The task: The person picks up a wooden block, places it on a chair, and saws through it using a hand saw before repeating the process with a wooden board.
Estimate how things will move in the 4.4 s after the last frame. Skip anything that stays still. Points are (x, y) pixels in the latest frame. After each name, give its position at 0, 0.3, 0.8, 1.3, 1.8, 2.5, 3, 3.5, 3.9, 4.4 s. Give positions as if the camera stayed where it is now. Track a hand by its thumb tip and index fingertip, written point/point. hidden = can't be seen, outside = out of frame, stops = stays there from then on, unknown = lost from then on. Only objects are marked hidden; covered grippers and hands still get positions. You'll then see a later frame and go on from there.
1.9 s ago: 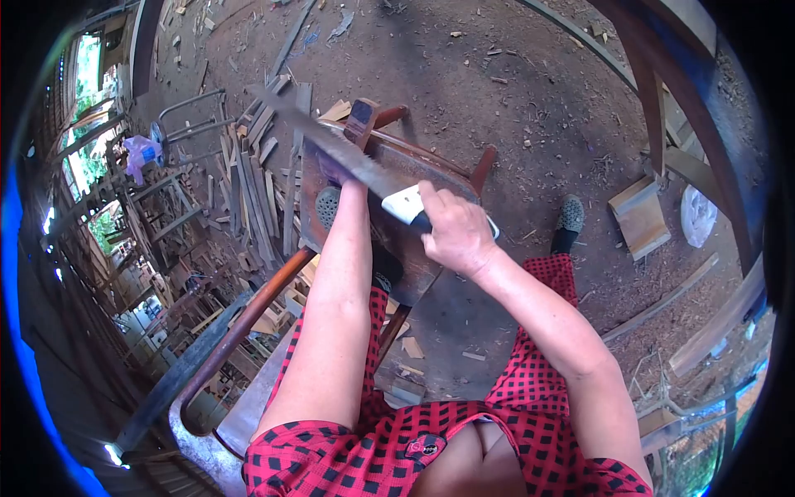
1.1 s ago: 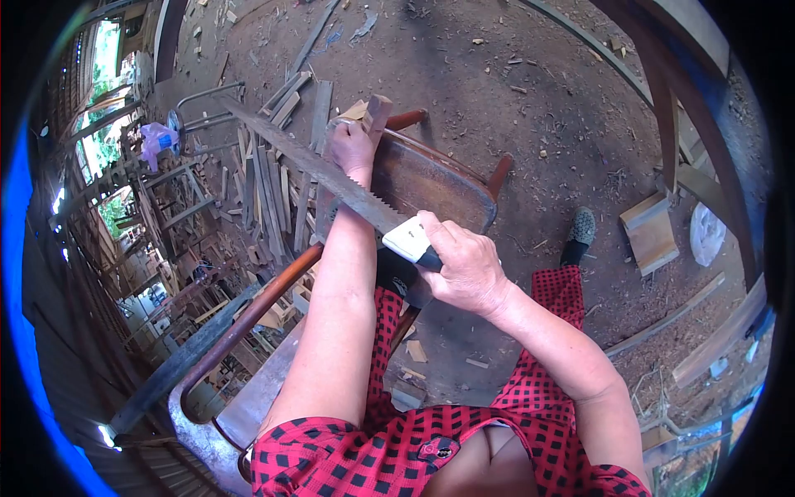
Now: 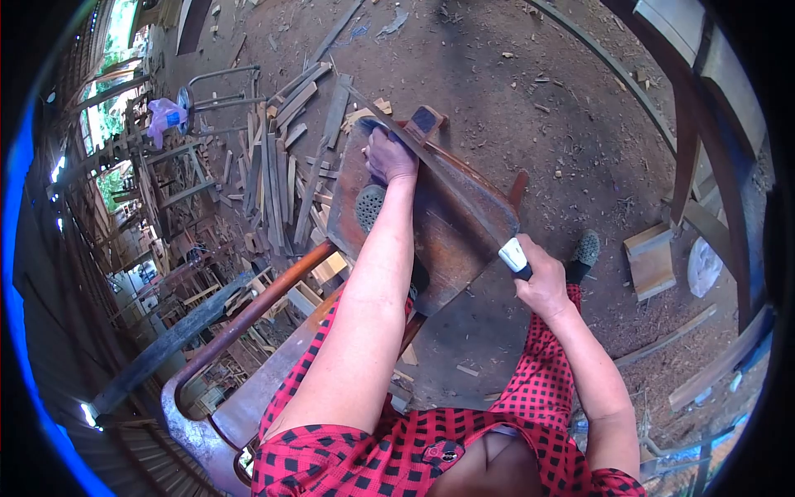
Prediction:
hand saw with white and black handle: (445, 178) (422, 155) (431, 165) (422, 156) (427, 159) (451, 185) (472, 203) (478, 210) (470, 196) (475, 207)
right hand: (519, 273)/(519, 238) (501, 243)/(498, 211) (506, 252)/(499, 216) (499, 242)/(491, 210) (505, 253)/(495, 219) (520, 276)/(514, 243) (536, 295)/(532, 263) (539, 301)/(534, 268) (532, 283)/(526, 249) (541, 298)/(538, 266)

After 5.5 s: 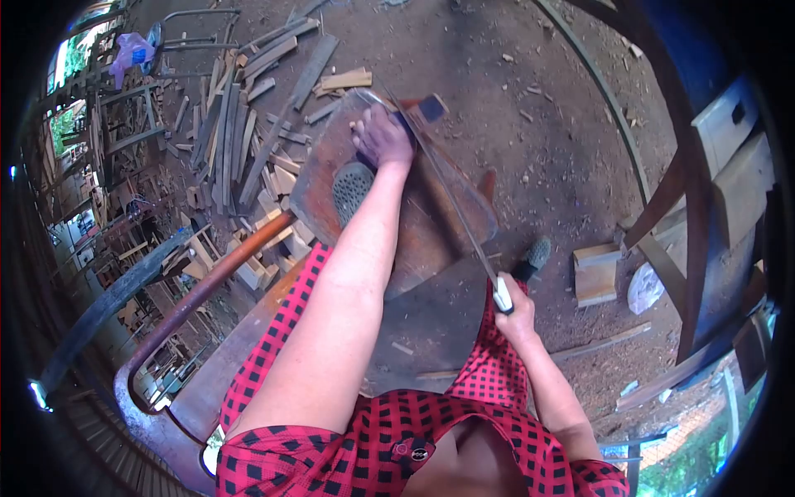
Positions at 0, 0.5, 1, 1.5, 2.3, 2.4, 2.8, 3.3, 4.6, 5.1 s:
hand saw with white and black handle: (452, 203) (467, 205) (442, 171) (449, 200) (467, 202) (465, 208) (455, 182) (465, 199) (437, 134) (412, 116)
dark wooden block: (421, 113) (421, 114) (421, 112) (416, 109) (410, 102) stops
left hand: (391, 113)/(385, 114) (389, 113)/(384, 114) (390, 109)/(384, 113) (396, 105)/(383, 109) (384, 104)/(376, 108) (380, 103)/(374, 107) (384, 104)/(373, 105) (380, 104)/(375, 107) (374, 108)/(367, 106) (377, 108)/(367, 106)
right hand: (502, 300)/(504, 272) (516, 306)/(520, 277) (495, 277)/(495, 246) (498, 304)/(509, 262) (520, 305)/(523, 275) (521, 305)/(523, 276) (508, 286)/(508, 253) (536, 319)/(540, 281) (506, 251)/(503, 229) (486, 231)/(483, 213)

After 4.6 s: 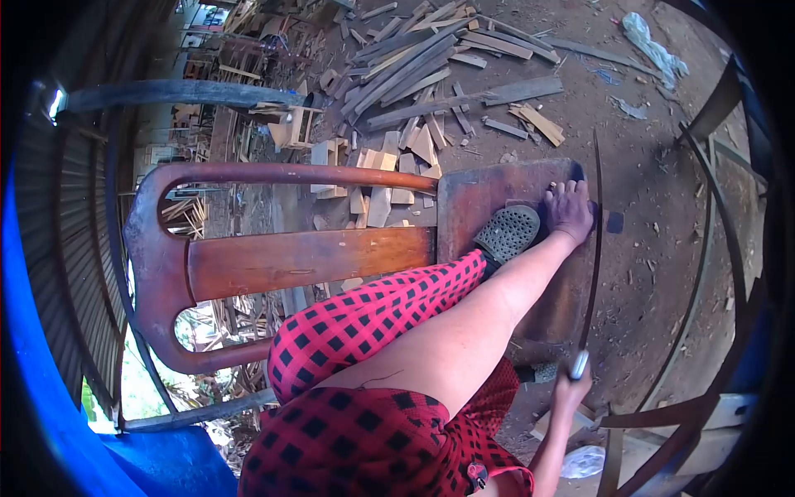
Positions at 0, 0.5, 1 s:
hand saw with white and black handle: (598, 255) (598, 229) (593, 259)
right hand: (565, 366)/(576, 350) (569, 343)/(576, 330) (572, 337)/(589, 312)

